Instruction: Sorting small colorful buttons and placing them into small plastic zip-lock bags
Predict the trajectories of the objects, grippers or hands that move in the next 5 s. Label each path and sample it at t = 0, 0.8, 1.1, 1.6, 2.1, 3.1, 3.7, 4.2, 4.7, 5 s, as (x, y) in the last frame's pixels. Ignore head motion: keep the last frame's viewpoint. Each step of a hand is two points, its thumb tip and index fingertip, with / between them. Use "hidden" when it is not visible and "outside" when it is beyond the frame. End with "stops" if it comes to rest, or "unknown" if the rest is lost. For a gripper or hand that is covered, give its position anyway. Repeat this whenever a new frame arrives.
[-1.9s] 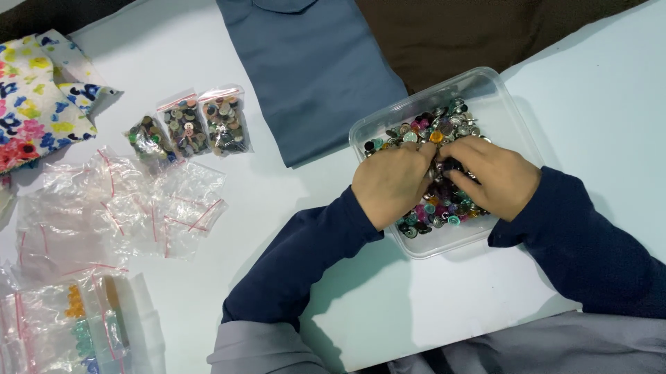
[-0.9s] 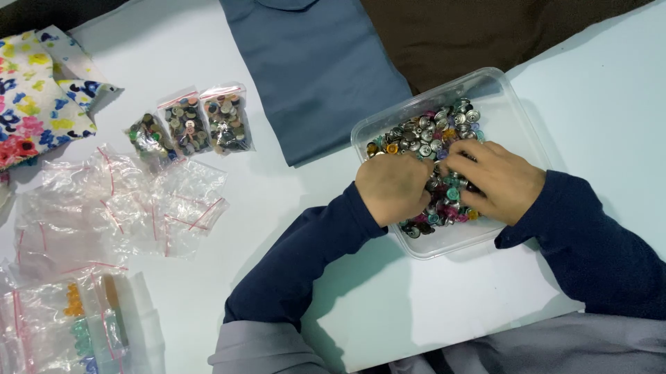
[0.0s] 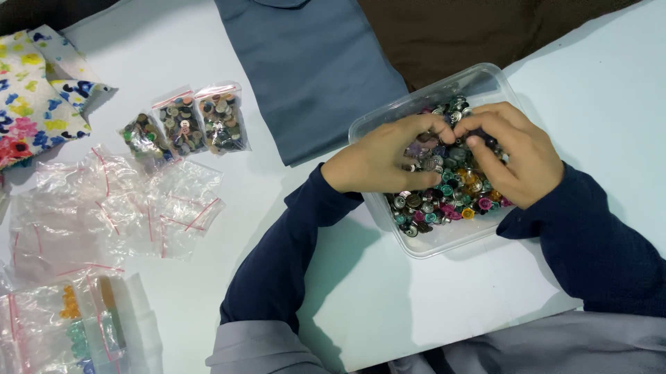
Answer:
pink button: hidden hidden hidden hidden hidden hidden hidden hidden (273, 211) (261, 229)
pink button: hidden hidden hidden hidden (451, 159) (455, 163) (453, 151) (443, 173) (396, 194) (271, 288)
left hand: (438, 178)/(453, 144) (426, 191)/(434, 142) (428, 144)/(426, 135) (412, 236)/(449, 121) (399, 151)/(416, 151) (427, 157)/(433, 151) (415, 151)/(421, 148) (406, 160)/(401, 156) (286, 211)/(282, 200) (273, 232)/(268, 224)
right hand: (474, 137)/(458, 131) (456, 194)/(438, 139) (464, 158)/(448, 141) (452, 219)/(440, 146) (456, 165)/(442, 147) (458, 168)/(447, 151) (458, 150)/(448, 140) (446, 172)/(466, 171) (420, 177)/(433, 170) (310, 263)/(292, 258)

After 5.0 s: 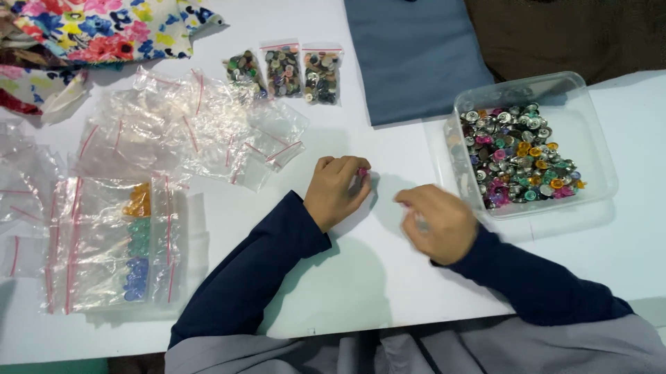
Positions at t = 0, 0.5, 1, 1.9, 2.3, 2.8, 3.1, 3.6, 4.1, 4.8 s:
pink button: (402, 203) (385, 172) (383, 174) (392, 169) stops
left hand: (368, 178)/(368, 169) (361, 180)/(360, 170) (364, 182)/(360, 171) (456, 161)/(464, 155) (477, 128)/(479, 132) (480, 131)/(480, 131) (500, 128)/(499, 117) (436, 157)/(438, 147) (322, 183)/(319, 165) (318, 185)/(317, 177)
right hand: (406, 208)/(392, 199) (393, 172)/(378, 163) (385, 178)/(380, 169) (503, 135)/(496, 134) (504, 151)/(492, 132) (500, 160)/(493, 140) (500, 138)/(506, 127) (475, 177)/(486, 179) (365, 216)/(367, 206) (336, 183)/(336, 172)

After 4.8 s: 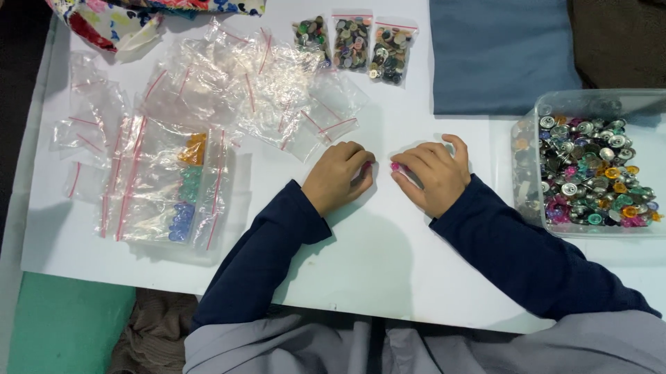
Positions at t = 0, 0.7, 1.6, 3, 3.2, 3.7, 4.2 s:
left hand: (371, 169)/(372, 161) (370, 171)/(371, 160) (388, 172)/(387, 159) (476, 210)/(491, 193) (563, 189)/(569, 185) (550, 187)/(552, 181) (565, 184)/(572, 176)
right hand: (392, 170)/(394, 158) (417, 169)/(416, 159) (443, 170)/(438, 161) (483, 231)/(490, 219) (607, 187)/(594, 165) (573, 177)/(562, 163) (588, 179)/(596, 158)

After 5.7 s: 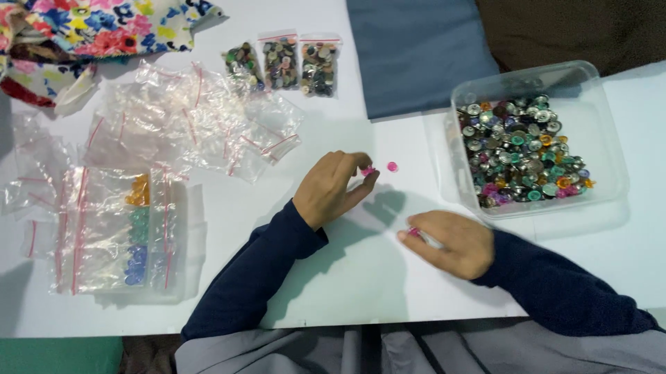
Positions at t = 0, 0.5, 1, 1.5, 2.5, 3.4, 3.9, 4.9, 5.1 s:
pink button: (413, 233) (393, 179) hidden hidden hidden (396, 177) stops
left hand: (372, 174)/(371, 162) (368, 183)/(372, 176) (366, 186)/(377, 175) (364, 186)/(378, 173) (370, 189)/(378, 176) (492, 173)/(493, 166) (474, 160)/(479, 151) (478, 155)/(479, 153) (483, 165)/(482, 155)
right hand: (410, 242)/(400, 236) (392, 182)/(387, 173) (391, 181)/(381, 170) (391, 182)/(384, 168) (392, 182)/(386, 172) (503, 177)/(501, 157) (498, 187)/(493, 156) (500, 181)/(487, 169) (507, 171)/(497, 158)

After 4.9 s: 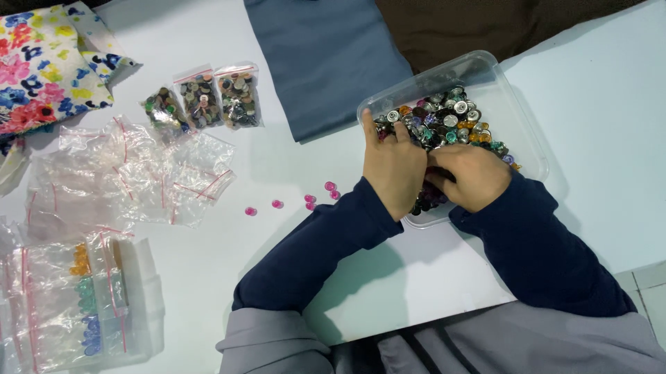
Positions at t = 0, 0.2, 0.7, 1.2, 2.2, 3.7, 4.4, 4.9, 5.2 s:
pink button: hidden hidden (355, 176) (246, 221) hidden hidden hidden (255, 219) (255, 219)
left hand: (404, 158)/(407, 155) (414, 166)/(411, 156) (351, 180)/(355, 169) (241, 225)/(234, 219) (244, 230)/(246, 222) (247, 228)/(247, 220) (272, 213)/(265, 209) (412, 144)/(417, 103) (409, 152)/(412, 119)
right hand: (437, 176)/(423, 166) (437, 167)/(426, 156) (404, 196)/(399, 189) (288, 249)/(284, 247) (277, 220)/(263, 217) (281, 222)/(267, 217) (343, 203)/(345, 193) (443, 140)/(427, 98) (440, 146)/(428, 115)

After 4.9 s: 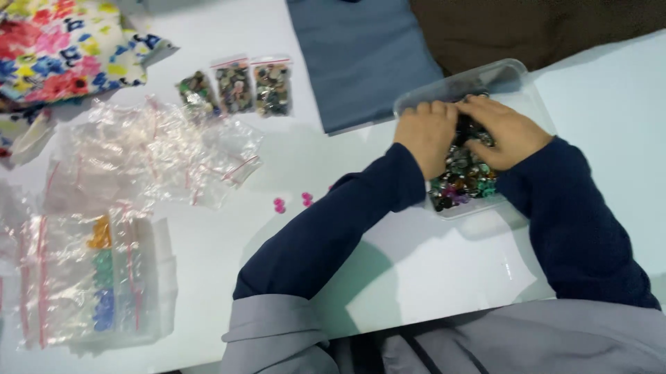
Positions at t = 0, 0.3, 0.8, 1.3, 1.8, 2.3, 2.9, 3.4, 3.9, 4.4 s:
pink button: hidden hidden hidden hidden hidden (457, 120) (476, 109) (473, 108) (473, 107) hidden
left hand: (439, 147)/(448, 108) (436, 155)/(441, 123) (437, 115)/(448, 103) (430, 135)/(437, 118) (429, 132)/(430, 123) (426, 128)/(426, 131) (430, 122)/(430, 131) (427, 125)/(440, 123) (432, 117)/(436, 133) (457, 111)/(464, 101)
right hand: (470, 145)/(458, 104) (465, 151)/(456, 121) (466, 146)/(461, 123) (457, 142)/(446, 118) (455, 123)/(445, 113) (454, 126)/(460, 110) (473, 107)/(478, 101) (476, 113)/(475, 105) (476, 112)/(475, 106) (478, 118)/(466, 107)

